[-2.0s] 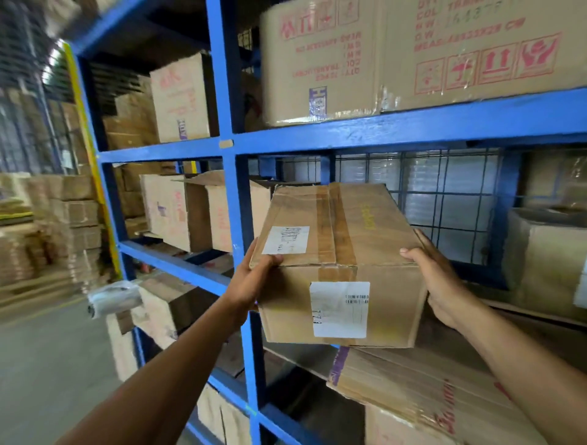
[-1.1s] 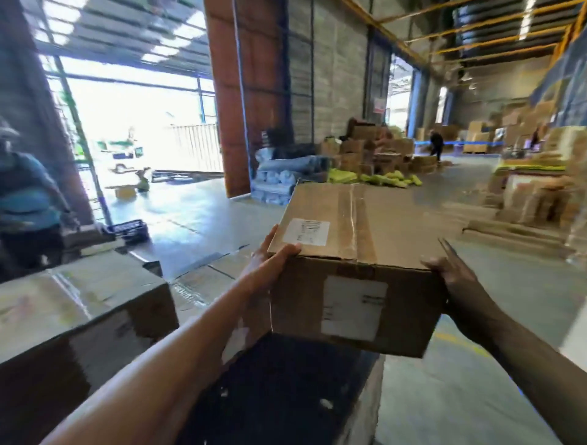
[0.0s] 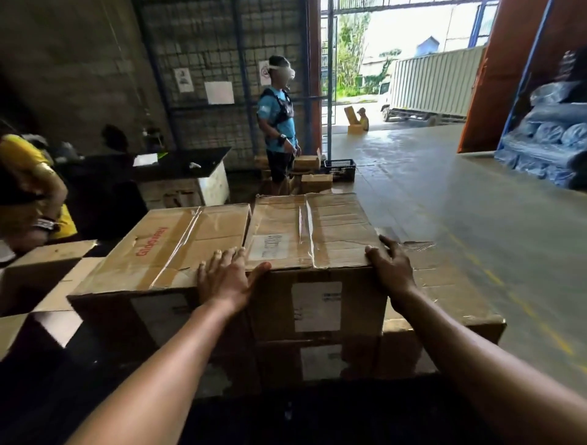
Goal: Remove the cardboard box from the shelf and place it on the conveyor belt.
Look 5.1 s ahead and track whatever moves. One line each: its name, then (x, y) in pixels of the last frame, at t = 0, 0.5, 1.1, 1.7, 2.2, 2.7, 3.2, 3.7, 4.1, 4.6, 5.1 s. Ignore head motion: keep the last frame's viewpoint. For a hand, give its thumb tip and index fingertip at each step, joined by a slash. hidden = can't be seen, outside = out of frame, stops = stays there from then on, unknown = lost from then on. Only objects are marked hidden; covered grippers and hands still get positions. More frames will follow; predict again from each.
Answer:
left hand: (269, 261)/(243, 246) (269, 263)/(246, 259) (382, 326)/(385, 284) unknown
right hand: (366, 245)/(374, 234) (364, 244)/(374, 233) (444, 354)/(472, 313) unknown

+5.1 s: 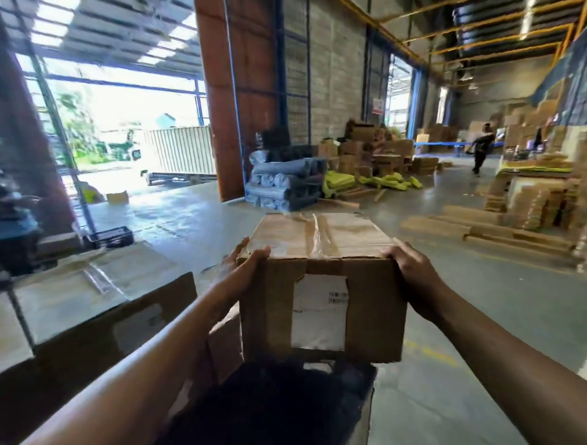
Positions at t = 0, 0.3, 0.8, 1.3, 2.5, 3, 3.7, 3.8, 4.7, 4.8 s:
worn cardboard box with clipped-corner white label: (323, 287) (286, 270) (260, 247) (228, 254) (224, 259) stops
Gloway cardboard box with brown tape: (14, 367) (14, 367) (14, 367) (14, 367) outside outside outside outside hidden hidden
left hand: (269, 243)/(251, 238) (236, 247)/(213, 244) (243, 237)/(203, 237) (216, 260)/(175, 257) outside outside outside outside outside unknown
right hand: (382, 245)/(386, 236) (322, 234)/(316, 229) (287, 219)/(277, 219) (250, 234)/(249, 232) (24, 365)/(34, 345) outside outside outside unknown

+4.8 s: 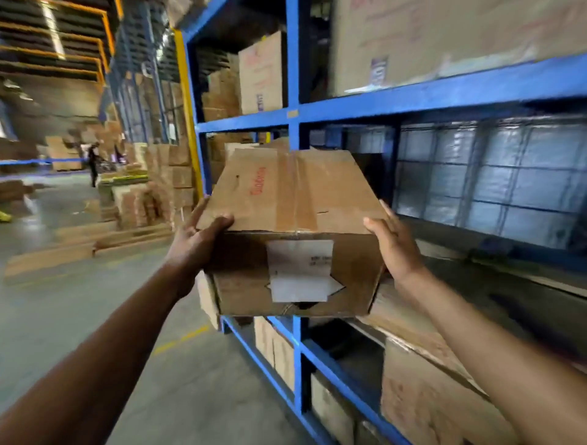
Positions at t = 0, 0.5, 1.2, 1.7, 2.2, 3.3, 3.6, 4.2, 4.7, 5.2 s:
taped cardboard box with two white labels: hidden hidden hidden hidden hidden hidden hidden hidden outside (306, 296)
Gloway cardboard box with brown tape: (293, 234) (448, 223) (397, 196) (397, 194) (400, 199) stops
left hand: (231, 217)/(217, 197) (405, 206)/(373, 187) (382, 189)/(370, 163) (380, 195)/(370, 165) (279, 224)/(273, 208) unknown
right hand: (361, 216)/(371, 198) (519, 212)/(517, 197) (421, 199)/(445, 174) (415, 192)/(430, 170) (308, 222)/(304, 209) unknown

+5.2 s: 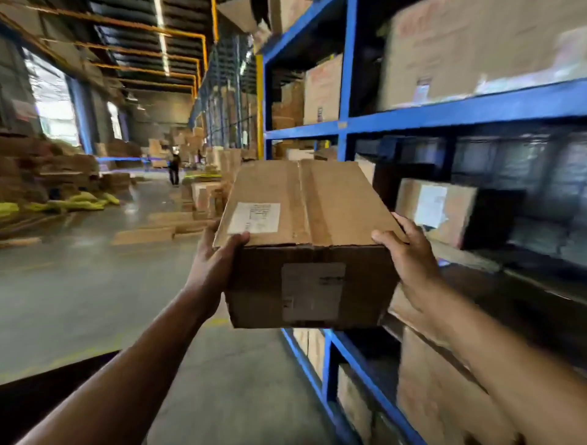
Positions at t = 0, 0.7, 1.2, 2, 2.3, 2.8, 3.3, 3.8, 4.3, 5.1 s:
taped cardboard box with two white labels: (307, 243) (548, 270) (538, 250) (521, 236) stops
worn cardboard box with clipped-corner white label: outside outside outside outside outside outside outside outside outside (256, 219)
left hand: (247, 235)/(238, 216) (484, 221)/(476, 213) (491, 211)/(472, 179) (447, 229)/(442, 192) (331, 248)/(315, 217) outside outside outside outside (218, 209)/(214, 199)
right hand: (371, 231)/(382, 214) outside (555, 224)/(585, 198) (497, 234)/(505, 208) (351, 246)/(349, 230) (25, 340)/(18, 319) outside outside outside (294, 208)/(311, 196)

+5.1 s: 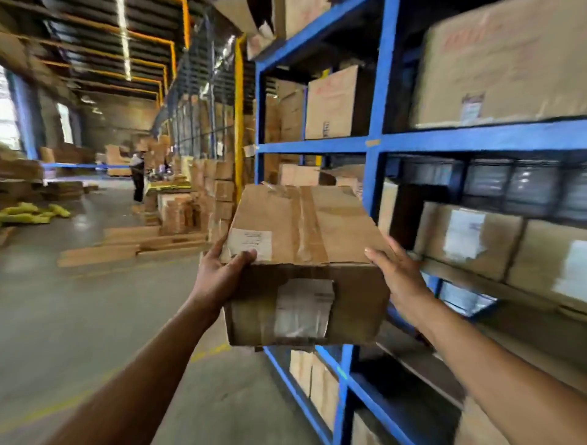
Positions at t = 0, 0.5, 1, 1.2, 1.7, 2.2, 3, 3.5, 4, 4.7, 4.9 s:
worn cardboard box with clipped-corner white label: (305, 264) outside outside outside outside outside hidden hidden hidden hidden hidden
left hand: (258, 253)/(244, 237) outside/(568, 249) outside outside outside outside (166, 358)/(137, 326) outside outside outside outside
right hand: (360, 250)/(373, 231) outside outside outside outside outside (206, 340)/(205, 318) outside outside outside outside

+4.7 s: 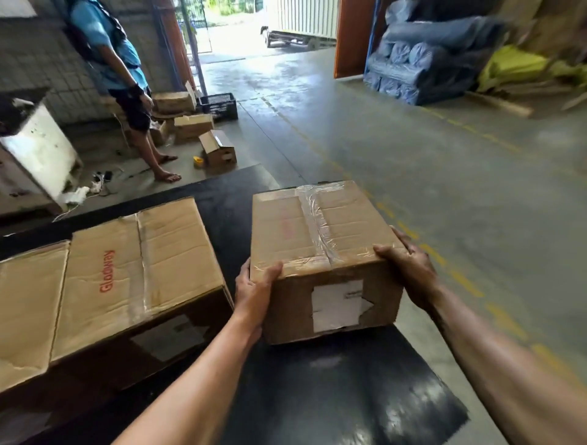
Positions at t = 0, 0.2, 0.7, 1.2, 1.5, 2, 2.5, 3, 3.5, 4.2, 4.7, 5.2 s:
Gloway cardboard box with clear tape: (323, 261) (356, 253) hidden hidden hidden hidden hidden hidden hidden hidden hidden hidden
Gloway cardboard box with clear tape: (142, 289) (142, 289) (142, 289) (142, 289) (142, 289) (142, 289) (142, 289) (142, 289) (142, 289) (142, 289) (173, 270) (201, 278)
left hand: (282, 260)/(262, 254) (293, 250)/(282, 231) unknown
right hand: (373, 249)/(384, 228) (426, 256)/(459, 229) unknown

